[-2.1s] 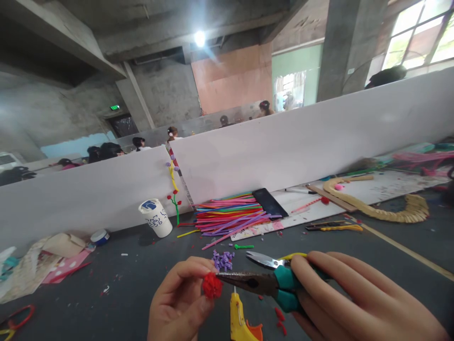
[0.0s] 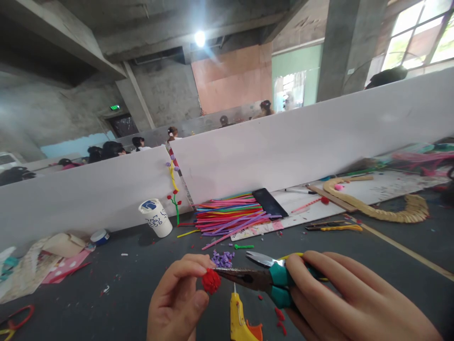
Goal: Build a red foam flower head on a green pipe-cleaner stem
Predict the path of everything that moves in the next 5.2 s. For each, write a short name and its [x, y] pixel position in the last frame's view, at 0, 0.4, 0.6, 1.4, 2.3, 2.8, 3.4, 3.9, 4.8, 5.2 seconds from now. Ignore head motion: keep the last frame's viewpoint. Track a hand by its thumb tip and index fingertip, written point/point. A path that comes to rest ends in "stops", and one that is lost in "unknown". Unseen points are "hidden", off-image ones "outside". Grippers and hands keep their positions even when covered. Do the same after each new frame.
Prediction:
needle-nose pliers with teal and black handles: [272, 281] [279, 279] [275, 287] [273, 287] [271, 281] [271, 269] [271, 285] [274, 283] [271, 273] [275, 281]
left hand: [207, 286]/[203, 277] [206, 291]/[199, 281] [205, 295]/[200, 287] [205, 294]/[200, 286] [208, 278]/[197, 267] [212, 278]/[205, 264] [216, 295]/[210, 280] [213, 292]/[210, 280] [216, 283]/[207, 269] [219, 292]/[210, 276]
right hand: [301, 285]/[285, 284] [304, 290]/[298, 305] [295, 295]/[298, 318] [292, 298]/[296, 320] [300, 283]/[286, 287] [296, 276]/[291, 287] [288, 294]/[300, 321] [294, 288]/[290, 308] [299, 278]/[289, 284] [297, 288]/[294, 308]

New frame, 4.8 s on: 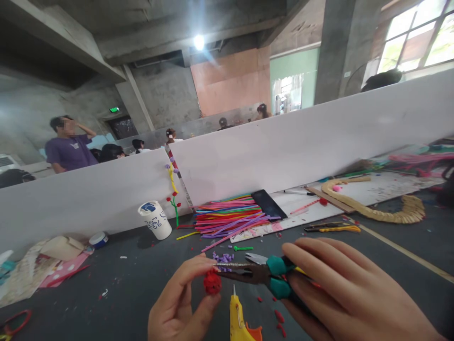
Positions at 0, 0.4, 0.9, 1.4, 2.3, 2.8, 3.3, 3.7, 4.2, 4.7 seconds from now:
needle-nose pliers with teal and black handles: [270, 275] [273, 282] [274, 281] [273, 279] [275, 283] [275, 283] [273, 282] [273, 283] [277, 274] [274, 285]
left hand: [216, 284]/[206, 271] [219, 294]/[209, 278] [216, 291]/[210, 277] [214, 288]/[213, 276] [208, 291]/[215, 282] [209, 288]/[207, 278] [217, 291]/[210, 275] [214, 292]/[206, 274] [211, 287]/[200, 276] [220, 294]/[214, 282]
right hand: [297, 279]/[288, 286] [295, 289]/[292, 309] [296, 288]/[295, 308] [295, 287]/[291, 306] [299, 287]/[296, 307] [311, 289]/[288, 291] [308, 284]/[285, 284] [306, 284]/[285, 285] [299, 283]/[294, 293] [294, 290]/[292, 307]

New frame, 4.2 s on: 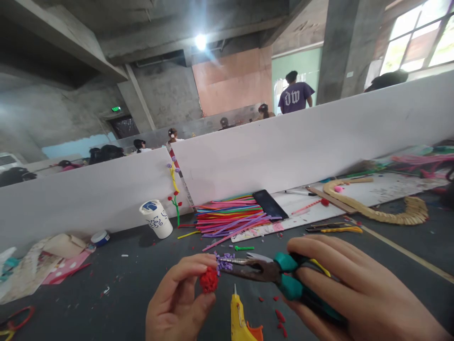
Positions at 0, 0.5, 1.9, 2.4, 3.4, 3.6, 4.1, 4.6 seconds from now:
red flower head on green pipe-cleaner stem: [209, 279] [216, 287] [207, 288] [208, 287] [207, 287] [207, 288] [210, 288] [212, 285]
needle-nose pliers with teal and black handles: [279, 273] [276, 284] [269, 289] [271, 290] [272, 282] [276, 279] [271, 287] [274, 284]
left hand: [213, 285]/[202, 275] [222, 292]/[216, 280] [204, 292]/[202, 281] [205, 292]/[200, 277] unknown
right hand: [301, 283]/[295, 292] [296, 290]/[294, 306] [289, 302]/[290, 320] [290, 300]/[298, 324] [300, 286]/[288, 293] [297, 288]/[296, 305] [292, 298]/[295, 320] [298, 293]/[288, 299]

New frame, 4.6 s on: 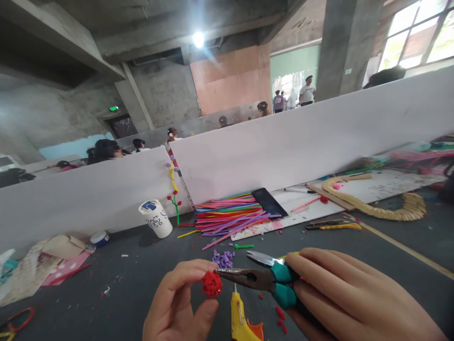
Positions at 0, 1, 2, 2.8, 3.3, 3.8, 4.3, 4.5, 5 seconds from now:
red flower head on green pipe-cleaner stem: [211, 284] [213, 284] [213, 278] [213, 257] [233, 248] [238, 245] [252, 251] [249, 252] [240, 249]
needle-nose pliers with teal and black handles: [274, 281] [277, 285] [271, 276] [266, 250] [249, 245] [245, 245] [278, 226] [269, 232] [265, 225]
left hand: [214, 291]/[202, 279] [218, 285]/[208, 277] [219, 281]/[205, 272] [210, 256]/[213, 253] [231, 260]/[225, 253] [253, 252]/[241, 248] [255, 257]/[244, 258] [249, 260]/[244, 262] [245, 256]/[243, 265]
right hand: [297, 291]/[288, 296] [298, 292]/[297, 308] [308, 280]/[290, 285] [262, 267]/[263, 278] [239, 267]/[242, 269] [237, 249]/[230, 255] [265, 256]/[258, 245] [254, 264]/[248, 248] [257, 247]/[247, 245]

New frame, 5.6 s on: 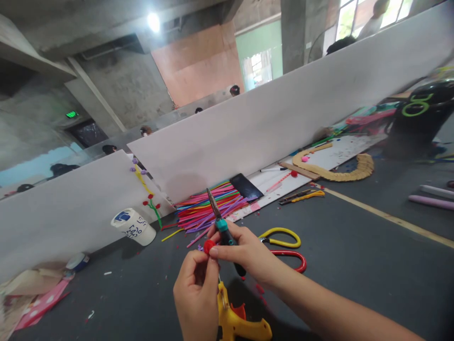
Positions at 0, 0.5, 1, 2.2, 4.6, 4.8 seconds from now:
red flower head on green pipe-cleaner stem: [209, 247] [205, 247] [203, 252] [209, 269] [173, 281] [173, 281]
needle-nose pliers with teal and black handles: [221, 224] [221, 223] [225, 220] [227, 249] [234, 269] [234, 269]
left hand: [215, 253]/[213, 268] [211, 252]/[206, 263] [206, 254]/[206, 255] [208, 268]/[198, 251] [171, 285]/[169, 284] [173, 284]/[168, 283]
right hand: [209, 253]/[212, 243] [208, 251]/[209, 245] [210, 245]/[210, 243] [228, 277]/[221, 268] [249, 276]/[250, 284] [251, 275]/[252, 286]

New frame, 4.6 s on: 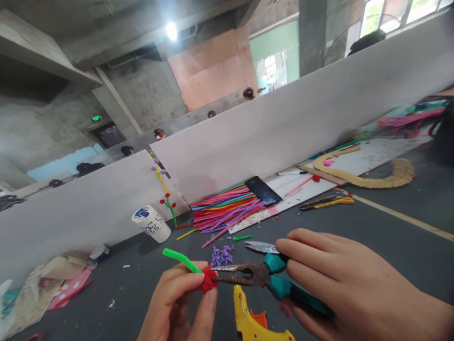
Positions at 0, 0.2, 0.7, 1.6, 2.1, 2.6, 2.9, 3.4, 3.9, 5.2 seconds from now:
red flower head on green pipe-cleaner stem: [208, 279] [208, 279] [208, 279] [209, 263] [204, 258] [205, 257] [210, 252] [223, 252] [227, 229] [187, 238]
needle-nose pliers with teal and black handles: [267, 274] [268, 273] [268, 272] [258, 263] [267, 233] [245, 229] [242, 222] [240, 220] [239, 222] [244, 218]
left hand: [205, 283]/[205, 282] [207, 283]/[204, 280] [209, 281]/[205, 280] [212, 261]/[203, 255] [205, 259]/[200, 244] [207, 256]/[204, 243] [209, 252]/[207, 236] [218, 245]/[225, 247] [235, 236]/[235, 235] [189, 238]/[183, 232]
right hand: [287, 282]/[286, 291] [289, 282]/[289, 293] [289, 277]/[289, 292] [283, 284]/[270, 264] [279, 245]/[288, 249] [247, 244]/[264, 255] [240, 240]/[243, 242] [235, 243]/[233, 240] [234, 243]/[239, 245] [238, 229]/[239, 230]

